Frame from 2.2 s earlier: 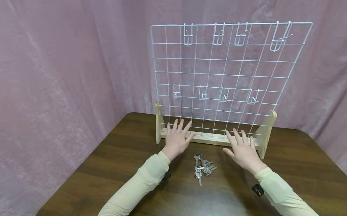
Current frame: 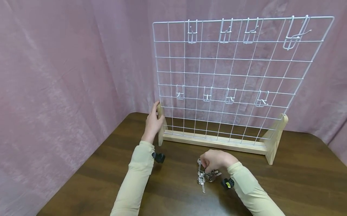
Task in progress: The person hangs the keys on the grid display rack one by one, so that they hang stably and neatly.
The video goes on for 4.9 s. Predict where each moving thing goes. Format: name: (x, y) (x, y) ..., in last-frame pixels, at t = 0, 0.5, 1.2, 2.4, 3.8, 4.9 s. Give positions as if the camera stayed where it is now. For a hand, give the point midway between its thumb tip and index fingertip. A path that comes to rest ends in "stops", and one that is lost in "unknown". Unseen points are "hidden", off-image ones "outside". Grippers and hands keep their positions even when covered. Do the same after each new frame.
silver key with ring: hidden hidden (207, 168) (209, 163) (204, 134) (210, 92)
right hand: (206, 169) (206, 169) (205, 169) (210, 159) (207, 130) (215, 81)

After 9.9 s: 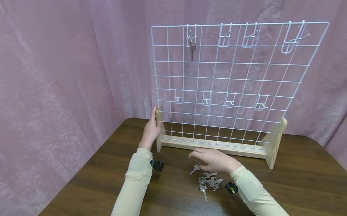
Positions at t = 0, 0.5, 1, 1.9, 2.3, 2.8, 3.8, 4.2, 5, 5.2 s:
silver key with ring: (195, 169) (195, 169) (197, 171) (199, 172) (203, 168) (209, 158) (213, 149) (210, 145) (219, 121) (223, 110)
right hand: (192, 161) (199, 170) (200, 168) (203, 168) (204, 160) (208, 151) (208, 145) (207, 138) (217, 111) (222, 98)

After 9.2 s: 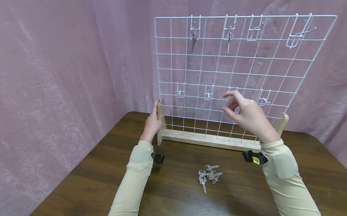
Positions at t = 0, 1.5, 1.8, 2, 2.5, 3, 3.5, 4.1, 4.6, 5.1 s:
silver key with ring: hidden hidden hidden hidden (212, 171) (212, 171) (212, 164) (214, 148) (219, 137) (228, 111)
right hand: (222, 102) (210, 170) (211, 172) (212, 172) (212, 172) (213, 167) (214, 156) (215, 143) (222, 130) (230, 105)

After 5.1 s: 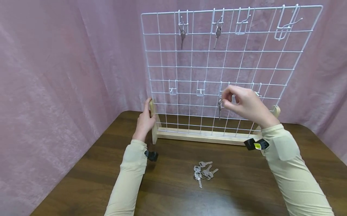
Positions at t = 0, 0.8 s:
silver key with ring: (220, 107) (236, 54)
right hand: (223, 100) (239, 41)

